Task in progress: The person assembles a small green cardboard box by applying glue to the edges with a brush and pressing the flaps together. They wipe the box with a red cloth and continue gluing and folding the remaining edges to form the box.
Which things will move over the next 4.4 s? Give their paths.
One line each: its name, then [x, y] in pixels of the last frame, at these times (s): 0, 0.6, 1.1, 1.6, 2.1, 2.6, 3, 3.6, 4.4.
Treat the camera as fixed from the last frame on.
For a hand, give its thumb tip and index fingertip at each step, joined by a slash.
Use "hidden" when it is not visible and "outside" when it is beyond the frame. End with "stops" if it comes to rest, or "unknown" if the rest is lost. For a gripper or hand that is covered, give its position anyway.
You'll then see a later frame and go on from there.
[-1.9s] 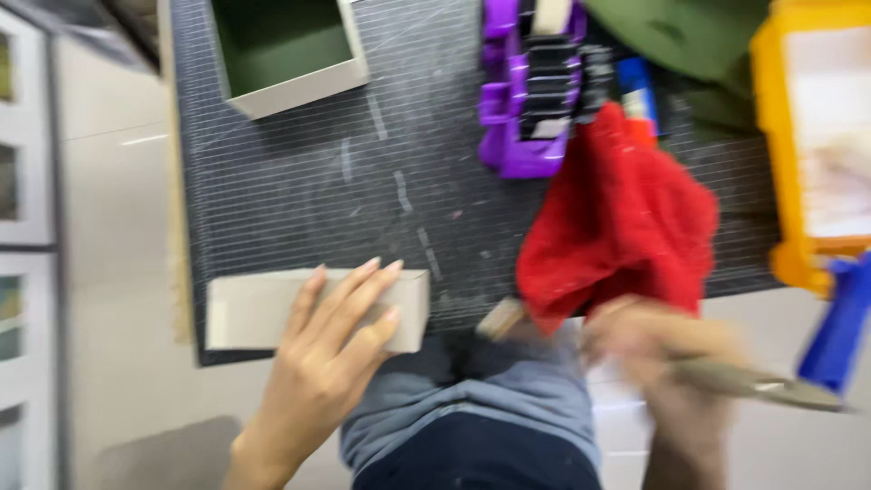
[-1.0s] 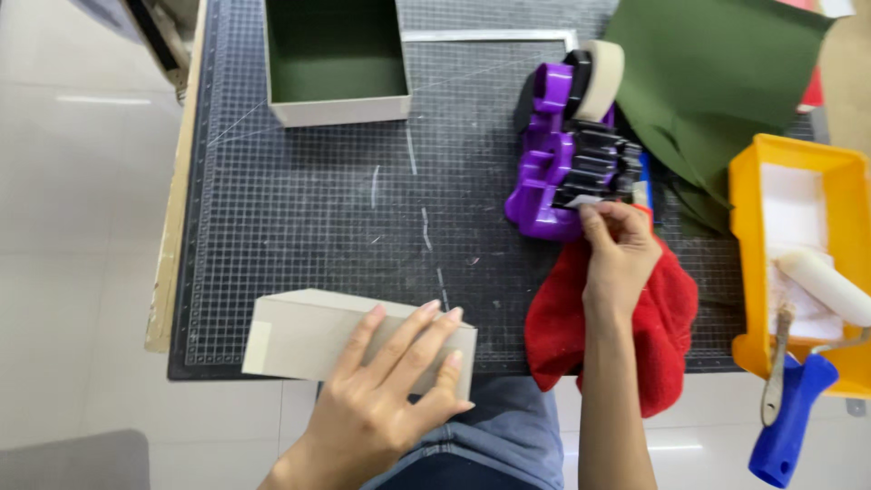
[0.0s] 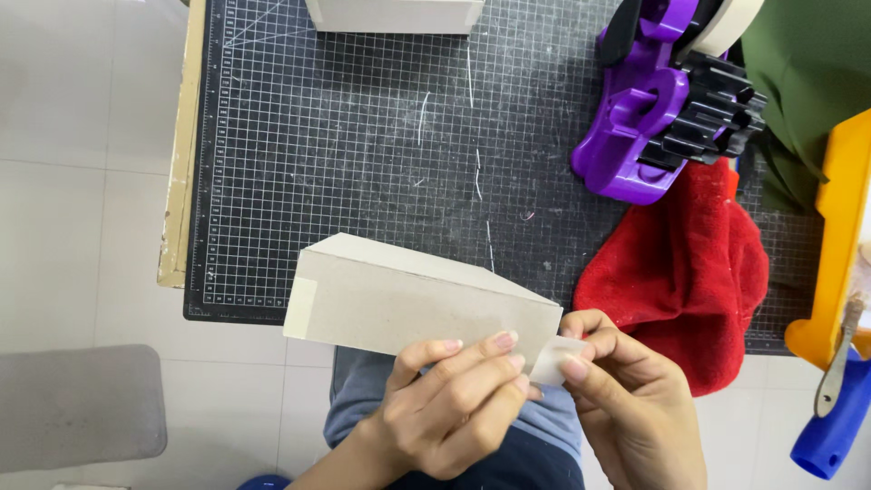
shallow green-lined cardboard box: [422, 305] [419, 308] [419, 308] [418, 308] [420, 309] [423, 307] [421, 306] [430, 309] [448, 321]
left hand: [531, 378]/[516, 388] [522, 383]/[512, 400] [520, 385]/[519, 399] [517, 388]/[526, 393] [517, 381]/[514, 399] [513, 380]/[518, 396] [518, 381]/[517, 398] [501, 360]/[495, 387] [543, 388]/[532, 388]
right hand: [575, 367]/[574, 366] [568, 367]/[575, 374] [565, 368]/[572, 371] [564, 367]/[573, 369] [612, 339]/[594, 328] [552, 344]/[566, 345] [549, 338]/[563, 339] [523, 384]/[540, 297] [622, 317]/[559, 323]

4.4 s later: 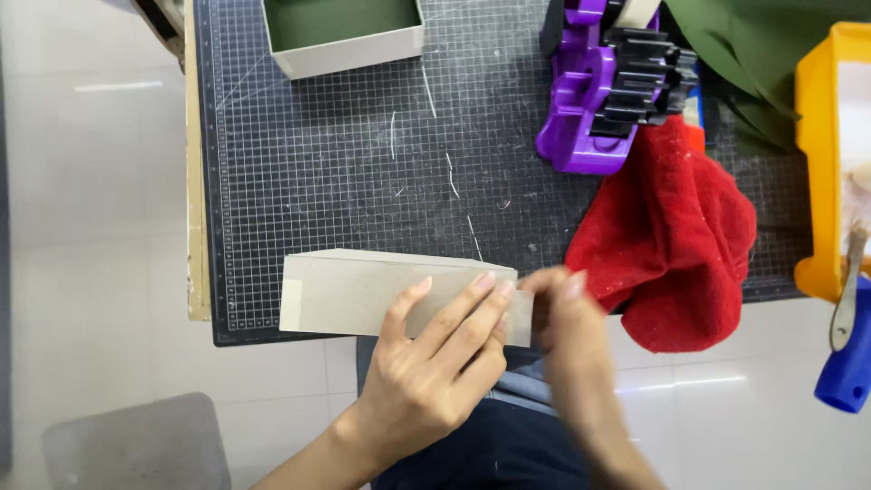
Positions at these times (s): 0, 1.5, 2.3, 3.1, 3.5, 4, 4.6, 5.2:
shallow green-lined cardboard box: [406, 297] [406, 299] [420, 297] [425, 304] [422, 297] [374, 315] [416, 245] [421, 256]
deep green-lined cardboard box: [344, 31] [344, 31] [344, 31] [344, 31] [344, 31] [344, 31] [344, 31] [302, 15]
red cloth: [664, 238] [664, 238] [664, 238] [680, 231] [679, 233] [649, 263] stops
left hand: [496, 341]/[489, 343] [519, 341]/[509, 334] [518, 344]/[523, 319] [510, 339]/[511, 340] [505, 341]/[513, 321] [493, 357]/[437, 345] [493, 290]/[483, 282] [276, 77]/[286, 75]
right hand: [565, 270]/[517, 288] [519, 301]/[507, 293] [518, 316]/[511, 298] [602, 253]/[643, 249] [613, 275]/[610, 267] [621, 285]/[616, 275] [551, 317]/[548, 325] [540, 336]/[539, 305]

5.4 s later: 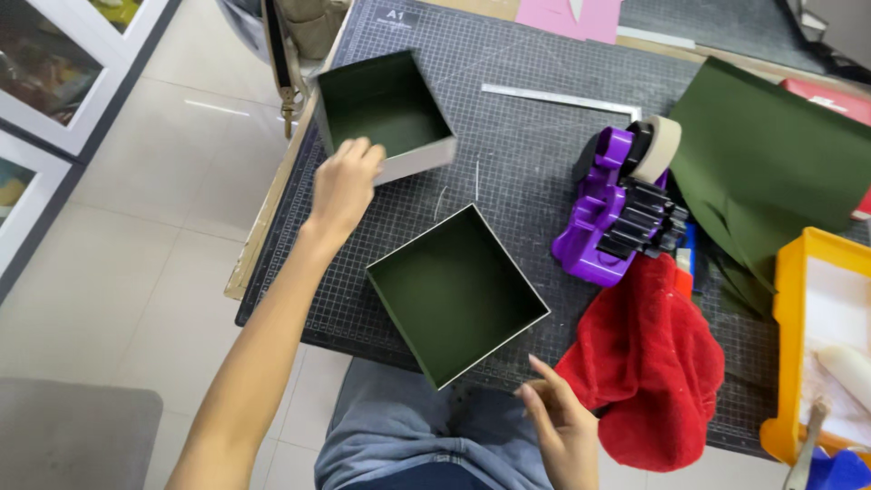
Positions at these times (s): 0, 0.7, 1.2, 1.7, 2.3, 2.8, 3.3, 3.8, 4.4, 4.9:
shallow green-lined cardboard box: [457, 295] [485, 296] [474, 325] [430, 327] [460, 310] [472, 310] [468, 319] [486, 326] [511, 321] [530, 315]
deep green-lined cardboard box: [385, 117] [293, 236] stops
wooden glue brush: [806, 452] [806, 452] [830, 448] [857, 444] outside outside outside outside outside [717, 451]
left hand: [372, 164]/[376, 160] [407, 352]/[405, 302] [429, 338]/[431, 321] [448, 349]/[438, 320] [463, 317]/[482, 308] [400, 346]/[410, 290] [387, 334]/[408, 298] [416, 369]/[422, 317] [455, 374]/[457, 332] [478, 365]/[478, 330]
right hand: [524, 391]/[533, 356] [542, 337]/[544, 337] [775, 430]/[852, 398] [861, 471]/outside outside outside outside outside outside [691, 439]/[676, 421]

